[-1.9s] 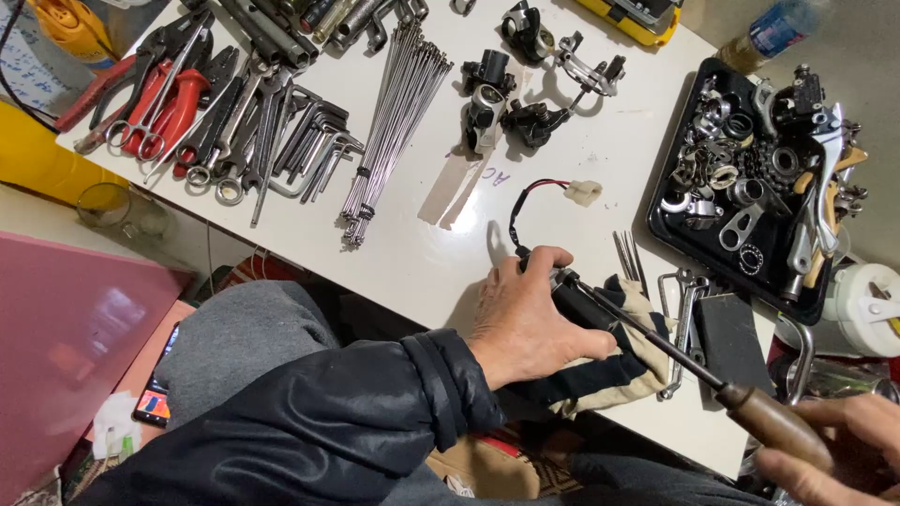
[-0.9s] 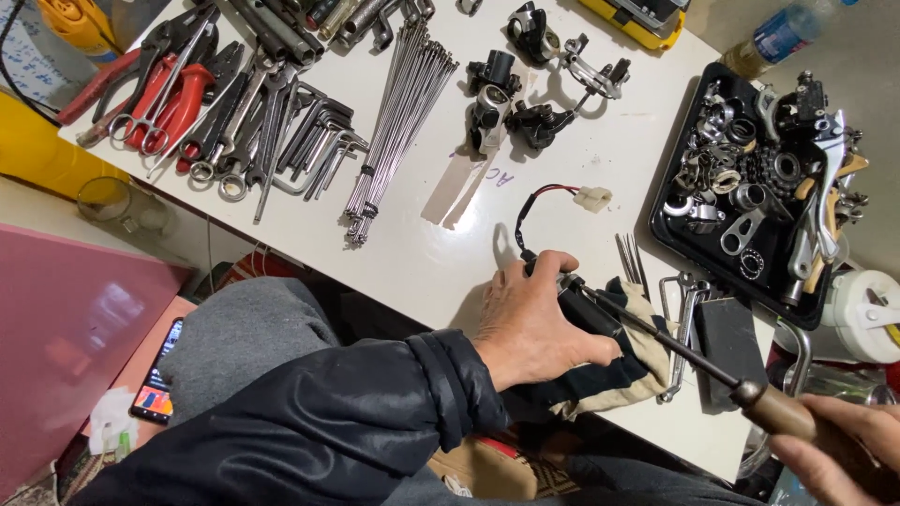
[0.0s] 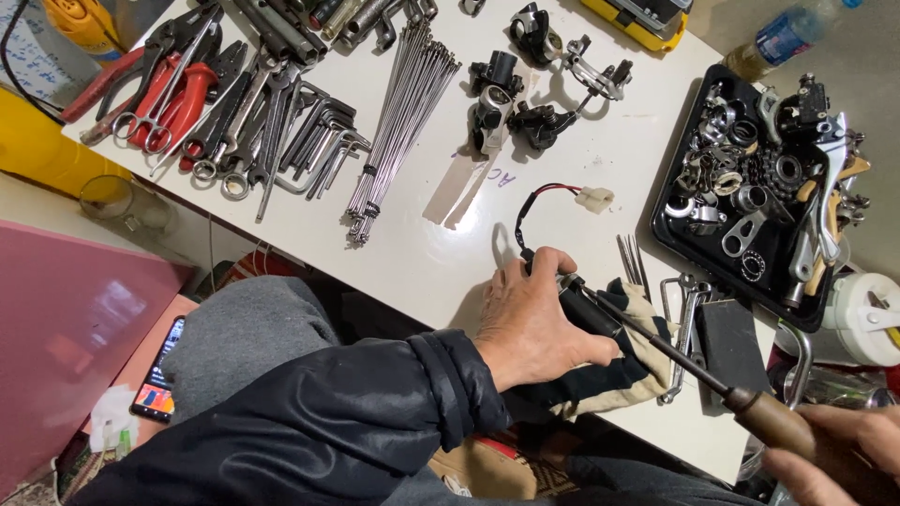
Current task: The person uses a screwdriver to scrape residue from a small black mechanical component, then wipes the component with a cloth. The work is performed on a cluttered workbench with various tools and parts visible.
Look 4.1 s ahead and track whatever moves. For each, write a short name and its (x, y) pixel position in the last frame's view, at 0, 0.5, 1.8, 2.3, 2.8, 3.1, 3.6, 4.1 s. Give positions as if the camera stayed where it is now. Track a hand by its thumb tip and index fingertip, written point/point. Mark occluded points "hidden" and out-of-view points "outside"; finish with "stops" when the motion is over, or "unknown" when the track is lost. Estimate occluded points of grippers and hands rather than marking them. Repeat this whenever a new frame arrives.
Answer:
right hand: (777, 458)/(796, 411) (786, 444)/(780, 405) (793, 451)/(785, 405) (799, 448)/(790, 406) (808, 441)/(798, 398) (784, 477)/(814, 396) (785, 464)/(798, 393) unknown

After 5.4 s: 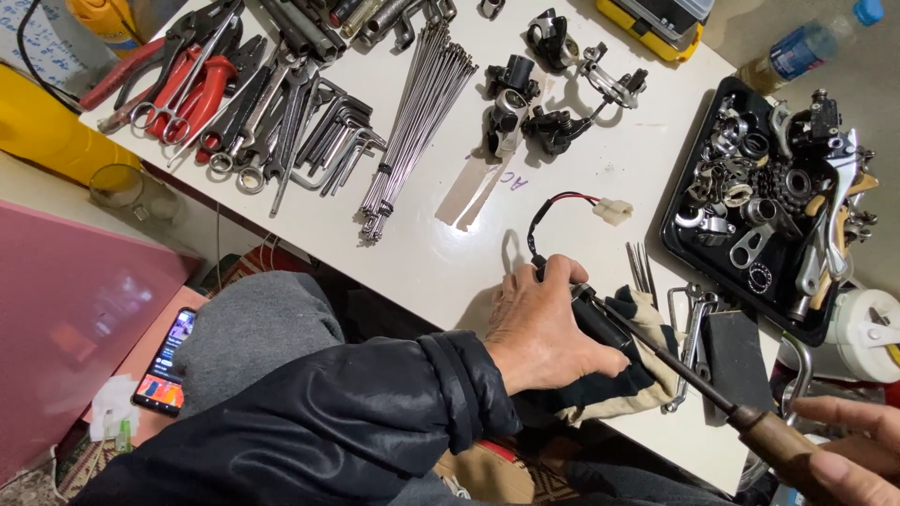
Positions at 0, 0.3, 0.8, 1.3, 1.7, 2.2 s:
right hand: (811, 457)/(802, 405) (799, 478)/(816, 404) (816, 457)/(804, 400) (803, 465)/(791, 408) (777, 472)/(781, 434) (773, 467)/(775, 421)

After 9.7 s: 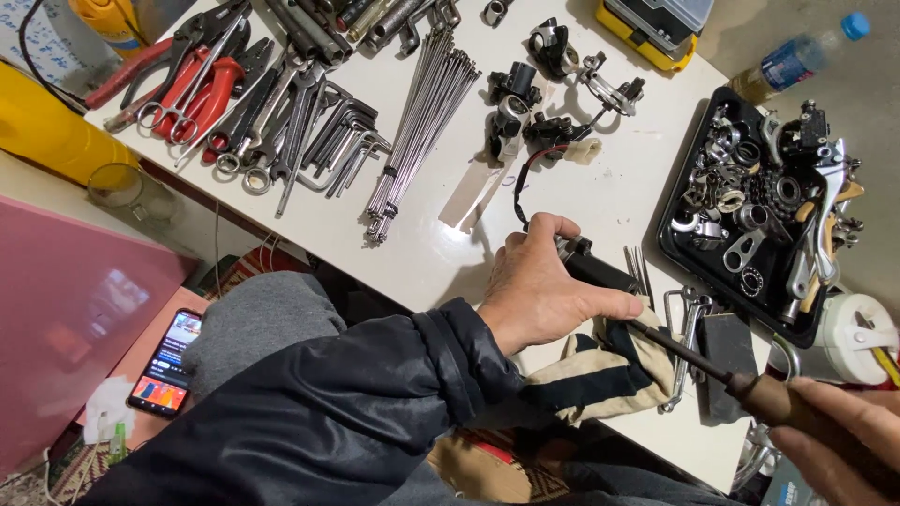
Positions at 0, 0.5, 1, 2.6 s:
wooden-handled screwdriver: (733, 382) (732, 380) (722, 385) (711, 396)
right hand: (787, 433)/(789, 384) (771, 429)/(784, 377) (768, 427)/(786, 381) (764, 433)/(759, 424)

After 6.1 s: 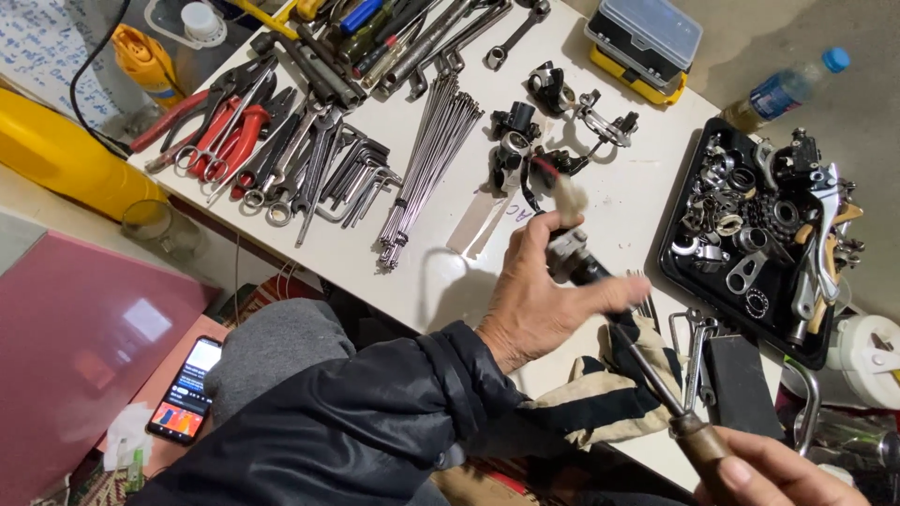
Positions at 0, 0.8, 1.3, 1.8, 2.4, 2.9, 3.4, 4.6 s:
wooden-handled screwdriver: (682, 419) (643, 398) (632, 389) (620, 391) (617, 383) (623, 334) (605, 325) (613, 324)
small black motor with wire and connector: (579, 263) (556, 249) (550, 237) (557, 237) (563, 235) (556, 203) (552, 193) (559, 191)
left hand: (635, 288)/(580, 215) (563, 234)/(510, 176) (564, 228)/(507, 177) (565, 197)/(554, 180) (583, 191)/(566, 174) (573, 159)/(550, 153) (572, 146)/(547, 135) (580, 142)/(560, 130)
right hand: (722, 464)/(703, 433) (641, 450)/(672, 399) (635, 445)/(655, 393) (646, 445)/(641, 406) (640, 431)/(626, 408) (640, 377)/(648, 353) (618, 366)/(618, 362) (634, 365)/(636, 337)

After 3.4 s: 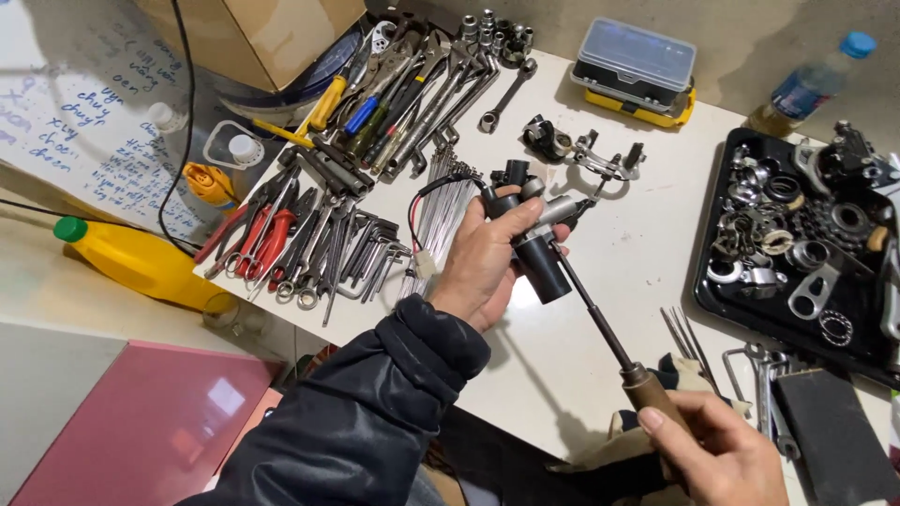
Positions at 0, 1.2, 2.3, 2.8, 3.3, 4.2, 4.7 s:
wooden-handled screwdriver: (629, 368) (636, 366) (641, 372) (641, 364) (647, 364) (642, 378) (641, 371)
small black motor with wire and connector: (530, 246) (537, 243) (544, 244) (542, 244) (542, 244) (550, 248) (550, 247)
left hand: (536, 201)/(518, 192) (543, 196)/(530, 185) (550, 197)/(536, 187) (547, 200)/(531, 188) (546, 198)/(531, 189) (555, 204)/(541, 192) (556, 203)/(541, 189)
right hand: (648, 413)/(650, 408) (664, 411)/(666, 379) (681, 425)/(661, 391) (670, 417)/(672, 393) (660, 419)/(675, 390) (693, 410)/(643, 415) (666, 415)/(668, 383)

